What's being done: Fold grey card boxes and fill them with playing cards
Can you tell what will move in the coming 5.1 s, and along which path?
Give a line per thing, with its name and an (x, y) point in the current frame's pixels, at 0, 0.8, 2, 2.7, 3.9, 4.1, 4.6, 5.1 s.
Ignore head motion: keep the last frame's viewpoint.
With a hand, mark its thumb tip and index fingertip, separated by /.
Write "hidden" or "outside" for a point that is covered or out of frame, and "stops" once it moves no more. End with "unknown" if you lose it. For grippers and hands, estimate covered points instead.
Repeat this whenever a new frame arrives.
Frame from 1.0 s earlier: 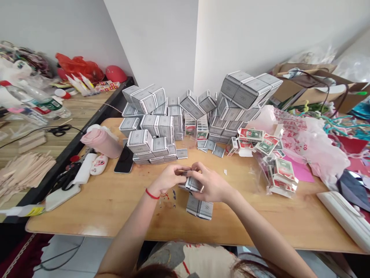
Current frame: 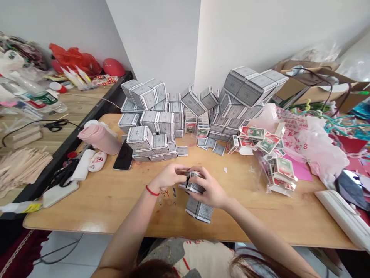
grey three-cube folded card box: (198, 197) (198, 199) (200, 201) (202, 198) (203, 203) (204, 205) (200, 202) (198, 180)
left hand: (189, 181)/(195, 171) (188, 182)/(195, 175) (189, 187)/(196, 174) (193, 182)/(194, 174) (199, 191)/(199, 172) (199, 191)/(203, 174) (198, 181)/(200, 175) (204, 183)/(197, 156)
right hand: (192, 193)/(188, 185) (189, 194)/(189, 175) (187, 195)/(188, 178) (194, 185)/(194, 173) (199, 182)/(196, 165) (197, 182)/(195, 166) (205, 173)/(197, 165) (206, 172)/(201, 161)

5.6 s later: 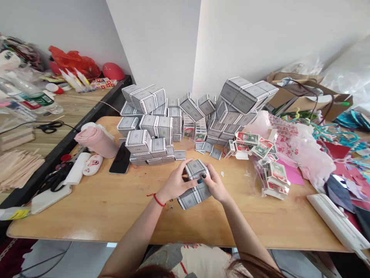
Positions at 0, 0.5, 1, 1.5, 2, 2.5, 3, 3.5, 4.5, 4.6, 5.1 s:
grey three-cube folded card box: (195, 185) (197, 179) (193, 177) (188, 175) (196, 185) (199, 179) (197, 180) (192, 177) (191, 184) stops
left hand: (198, 182)/(193, 161) (190, 182)/(185, 167) (189, 176)/(175, 162) (185, 174)/(173, 153) (192, 174)/(192, 159) (189, 174)/(190, 163) (184, 173)/(185, 167) (179, 170)/(183, 167) (192, 186)/(188, 177) (192, 186)/(188, 177) (192, 184)/(189, 174)
right hand: (203, 174)/(199, 166) (205, 172)/(205, 164) (197, 177)/(203, 166) (204, 177)/(213, 159) (193, 190)/(194, 174) (196, 182)/(198, 170) (197, 179)/(201, 166) (210, 175)/(209, 163) (201, 186)/(202, 171) stops

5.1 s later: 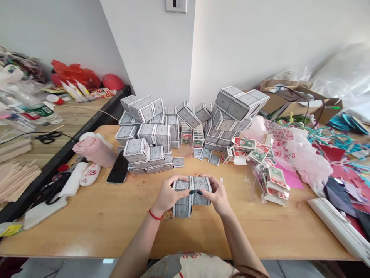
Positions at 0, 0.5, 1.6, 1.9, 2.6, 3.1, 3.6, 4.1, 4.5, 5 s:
grey three-cube folded card box: (190, 194) (189, 187) (195, 182) (198, 177) (197, 190) (200, 196) (199, 195) (196, 192) (196, 194) (196, 191)
left hand: (192, 191)/(189, 181) (183, 182)/(180, 168) (191, 194)/(189, 186) (193, 194)/(190, 184) (182, 190)/(179, 173) (188, 191)/(186, 176) (185, 184)/(184, 177) (184, 185)/(184, 181) (182, 183)/(176, 192) (184, 182)/(183, 185)
right hand: (200, 192)/(202, 177) (203, 187)/(200, 178) (198, 184)/(196, 174) (200, 182)/(196, 177) (205, 190)/(205, 174) (206, 189)/(205, 179) (206, 186)/(204, 183) (206, 181)/(200, 179) stops

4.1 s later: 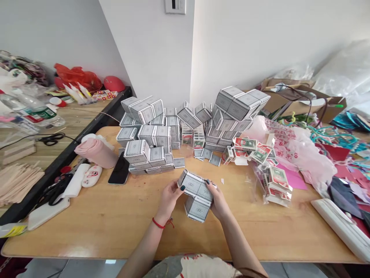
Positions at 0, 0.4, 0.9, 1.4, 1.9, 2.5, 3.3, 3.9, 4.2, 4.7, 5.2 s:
grey three-cube folded card box: (197, 193) (197, 195) (197, 192) (194, 190) (196, 190) (196, 190) (178, 198) (184, 194) (188, 190) (193, 189) (194, 193)
left hand: (185, 186)/(185, 181) (182, 183)/(177, 193) (185, 183)/(184, 186) (184, 183)/(181, 182) (186, 190)/(189, 186) (178, 189)/(176, 177) (169, 174)/(172, 176) (177, 177)/(174, 175) (185, 196)/(176, 177) (190, 198)/(184, 180) (195, 204)/(186, 179)
right hand: (206, 182)/(200, 180) (209, 180)/(198, 180) (208, 181)/(200, 179) (198, 196)/(197, 181) (208, 186)/(205, 175) (204, 186)/(204, 179) (187, 219)/(187, 196) (194, 207)/(192, 190) (200, 197)/(196, 191) (201, 196)/(203, 185) (200, 202)/(199, 191)

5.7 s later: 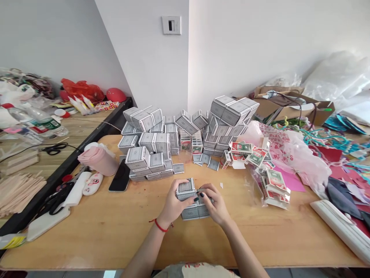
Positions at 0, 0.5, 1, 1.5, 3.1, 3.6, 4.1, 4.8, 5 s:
grey three-cube folded card box: (192, 200) (193, 193) (193, 192) (172, 169) (153, 144) (148, 138) (143, 132) (143, 128) (141, 129)
left hand: (193, 198)/(188, 182) (189, 195)/(188, 178) (190, 196)/(188, 175) (166, 179)/(157, 158) (147, 144)/(141, 127) unknown
right hand: (203, 195)/(199, 198) (200, 193)/(203, 180) (204, 189)/(202, 182) (220, 185)/(216, 187) (213, 193)/(211, 195) stops

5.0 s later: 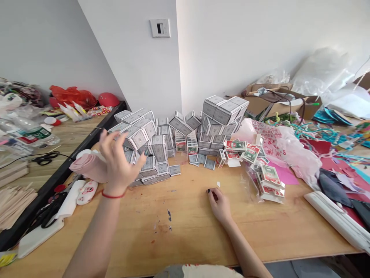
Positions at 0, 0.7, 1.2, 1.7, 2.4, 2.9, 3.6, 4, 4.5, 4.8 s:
thin stack of grey-backed playing cards: (175, 170) (176, 169) (189, 174) stops
red and green playing card pack: hidden hidden hidden hidden (180, 143) (180, 144) (182, 169) (190, 179) (189, 177) (195, 172)
left hand: (145, 158)/(131, 138) (196, 181)/(189, 167) (199, 187)/(198, 178) (186, 178)/(190, 169) (183, 155)/(183, 143) (184, 152)/(184, 141) (185, 178)/(186, 168) (183, 174)/(185, 174) (181, 170)/(183, 173) (184, 174)/(187, 168)
right hand: (210, 191)/(208, 194) (212, 192)/(209, 192) (223, 160)/(226, 161) (207, 170)/(208, 171) (204, 173)/(204, 175) (203, 173)/(203, 175) (203, 173)/(203, 175) (202, 168)/(199, 171) (188, 187)/(189, 170) (194, 179)/(192, 177)

